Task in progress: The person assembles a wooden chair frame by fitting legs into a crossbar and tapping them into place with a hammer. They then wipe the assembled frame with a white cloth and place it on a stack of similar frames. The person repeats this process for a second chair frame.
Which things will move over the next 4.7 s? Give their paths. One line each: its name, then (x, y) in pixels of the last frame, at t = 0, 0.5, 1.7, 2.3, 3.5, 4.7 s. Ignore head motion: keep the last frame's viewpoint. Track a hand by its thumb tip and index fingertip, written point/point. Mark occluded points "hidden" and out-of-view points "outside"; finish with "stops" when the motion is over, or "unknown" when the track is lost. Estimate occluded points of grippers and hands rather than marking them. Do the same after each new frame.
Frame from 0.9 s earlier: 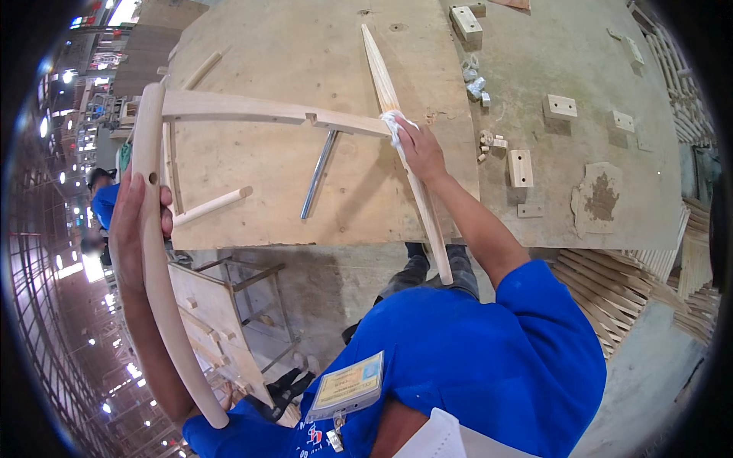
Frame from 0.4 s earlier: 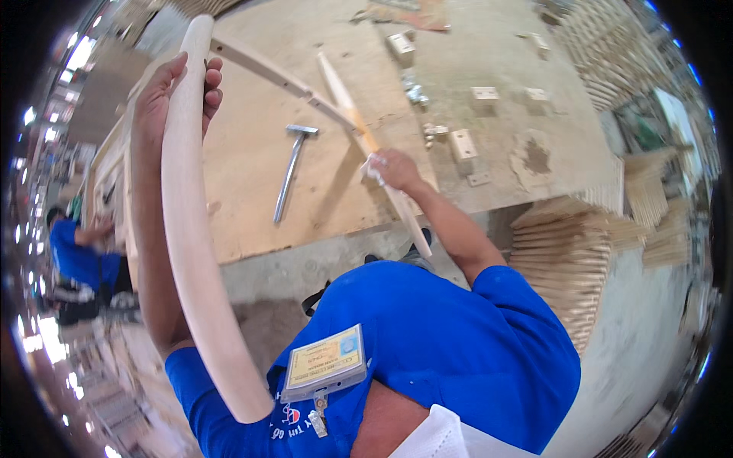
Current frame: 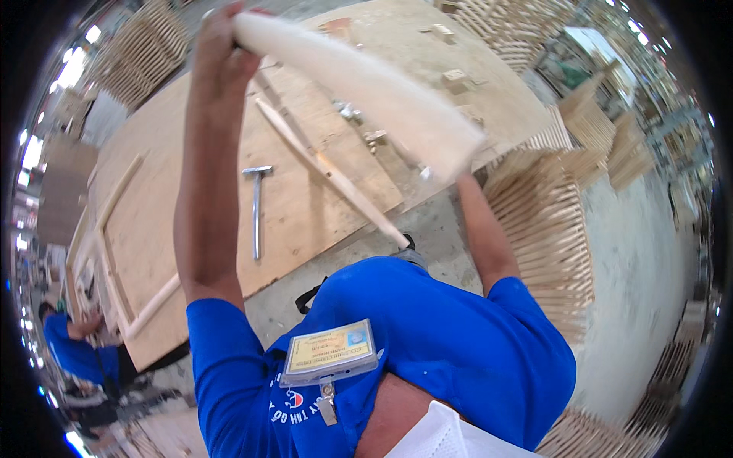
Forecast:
wooden chair side frame: (309, 80) (190, 157) (392, 44) (388, 48) (398, 47) (409, 45)
white cloth: (384, 157) (457, 122) (457, 122) (457, 122) (457, 122) (341, 80)
right hand: (436, 129)/(452, 119) (396, 48)/(389, 59) (384, 34)/(397, 36) (377, 40)/(392, 42) (418, 35)/(420, 31) (329, 71)/(308, 58)

